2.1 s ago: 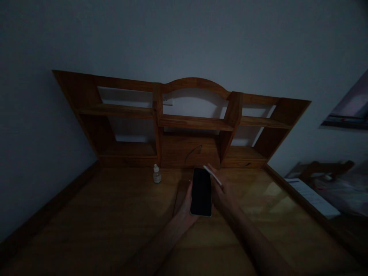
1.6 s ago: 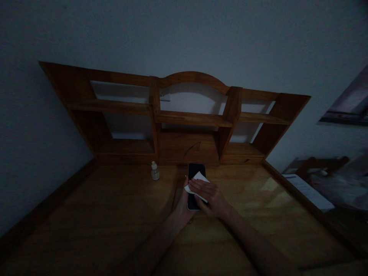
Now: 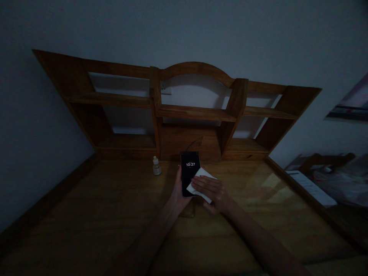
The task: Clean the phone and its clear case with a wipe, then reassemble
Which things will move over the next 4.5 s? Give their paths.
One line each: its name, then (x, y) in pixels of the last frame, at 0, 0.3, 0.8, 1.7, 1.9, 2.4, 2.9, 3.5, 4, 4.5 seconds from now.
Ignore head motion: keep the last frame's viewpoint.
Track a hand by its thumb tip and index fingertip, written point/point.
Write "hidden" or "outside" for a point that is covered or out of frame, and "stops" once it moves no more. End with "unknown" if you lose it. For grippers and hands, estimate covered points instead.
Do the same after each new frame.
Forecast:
white smartphone: (190, 174) (196, 177) (199, 187) (187, 176) (193, 177) (202, 185) (192, 177) (185, 174) (192, 178) (189, 184)
white folded wipe: (201, 185) (206, 170) (202, 169) (202, 185) (204, 177) (207, 166) (192, 179) (194, 190) (202, 180) (199, 175)
left hand: (184, 167)/(197, 169) (189, 168)/(199, 169) (195, 173)/(203, 173) (182, 169)/(195, 169) (185, 170)/(195, 170) (197, 173)/(207, 174) (187, 171)/(196, 169) (178, 168)/(191, 167) (188, 171)/(193, 169) (190, 173)/(196, 178)
right hand: (202, 201)/(192, 185) (204, 182)/(199, 165) (201, 180)/(196, 164) (208, 194)/(194, 193) (209, 189)/(197, 181) (208, 177)/(203, 161) (195, 194)/(185, 177) (200, 200)/(186, 198) (208, 188)/(196, 176) (201, 183)/(194, 169)

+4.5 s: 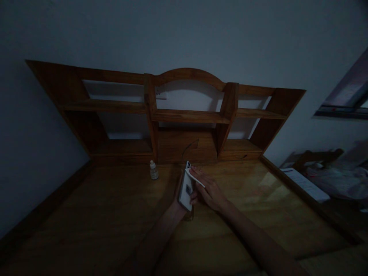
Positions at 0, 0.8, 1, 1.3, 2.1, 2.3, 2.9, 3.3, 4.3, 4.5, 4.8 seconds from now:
white smartphone: (187, 186) (187, 181) (191, 184) (198, 189) (185, 178) (190, 181) (186, 178) stops
white folded wipe: (195, 177) (190, 184) (196, 181) (204, 169) (191, 189) (194, 178) (186, 192) (198, 189) (187, 194) (188, 195) (190, 192)
right hand: (198, 185)/(191, 171) (193, 195)/(182, 187) (198, 190)/(188, 182) (205, 177)/(199, 165) (194, 199)/(182, 193) (195, 190)/(186, 180) (189, 205)/(177, 195) (199, 193)/(190, 190) (186, 205)/(177, 197) (184, 205)/(175, 198) (187, 202)/(178, 194)

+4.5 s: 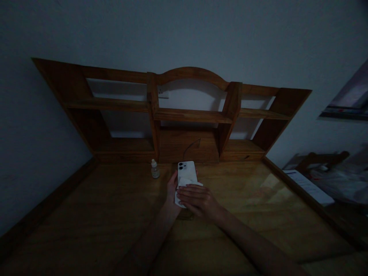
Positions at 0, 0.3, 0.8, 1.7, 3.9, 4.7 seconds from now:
white smartphone: (187, 182) (186, 180) (182, 177) (197, 198) (178, 177) (191, 177)
white folded wipe: (189, 194) (191, 191) (195, 183) (203, 176) (190, 184) (185, 189)
left hand: (181, 171)/(193, 171) (180, 171)/(191, 167) (179, 170)/(189, 166) (198, 179)/(207, 185) (172, 171)/(178, 169) (180, 171)/(195, 174)
right hand: (185, 205)/(175, 197) (188, 202)/(178, 193) (198, 191)/(190, 182) (207, 174)/(201, 170) (197, 194)/(189, 182) (188, 201)/(178, 189)

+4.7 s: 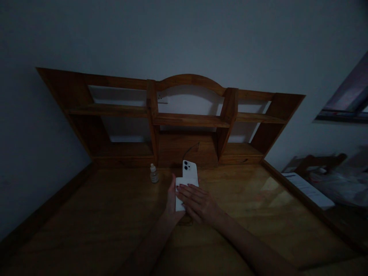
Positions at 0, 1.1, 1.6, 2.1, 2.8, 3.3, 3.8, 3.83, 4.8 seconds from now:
white smartphone: (190, 182) (197, 195) (191, 186) (189, 186) (186, 186) (191, 185) (193, 191) (194, 191) (196, 195)
white folded wipe: (185, 193) (197, 176) (187, 190) (186, 195) (187, 194) (190, 189) (195, 180) (195, 180) (200, 176)
left hand: (179, 175)/(194, 179) (187, 176)/(204, 184) (181, 176)/(195, 179) (177, 176)/(196, 179) (175, 175)/(193, 177) (181, 175)/(195, 176) (187, 176)/(197, 177) (187, 176)/(197, 177) (191, 177)/(202, 182)
right hand: (187, 206)/(177, 194) (196, 189)/(189, 175) (189, 203)/(180, 190) (189, 208)/(179, 197) (193, 210)/(182, 201) (191, 203)/(182, 190) (192, 193)/(185, 178) (192, 193)/(186, 178) (195, 188)/(189, 176)

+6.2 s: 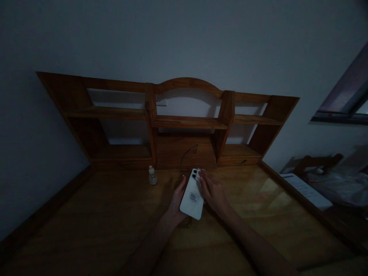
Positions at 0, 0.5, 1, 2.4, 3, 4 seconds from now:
white smartphone: (194, 195) (190, 188) (182, 183) (187, 187) stops
white folded wipe: (200, 177) (197, 177) (190, 190) (188, 189) (185, 194) (187, 193)
left hand: (188, 177)/(201, 183) (182, 178)/(193, 176) (172, 178)/(186, 174) (180, 178)/(189, 178) (180, 177)/(194, 178) (180, 177)/(193, 177)
right hand: (202, 181)/(197, 172) (194, 188)/(190, 177) (192, 203)/(183, 195) (186, 206)/(179, 190) (189, 211)/(180, 203) (191, 208)/(182, 204)

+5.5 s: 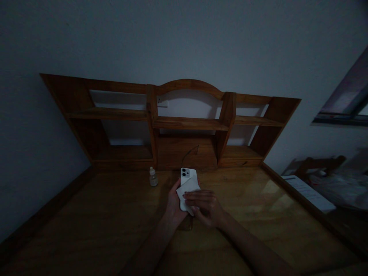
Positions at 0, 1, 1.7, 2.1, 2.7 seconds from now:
white folded wipe: (189, 195) (189, 193) (194, 186) (188, 196) (200, 179)
right hand: (193, 210)/(184, 205) (190, 209)/(181, 198) (193, 199)/(185, 188) (190, 211)/(181, 203) (196, 189)/(192, 176)

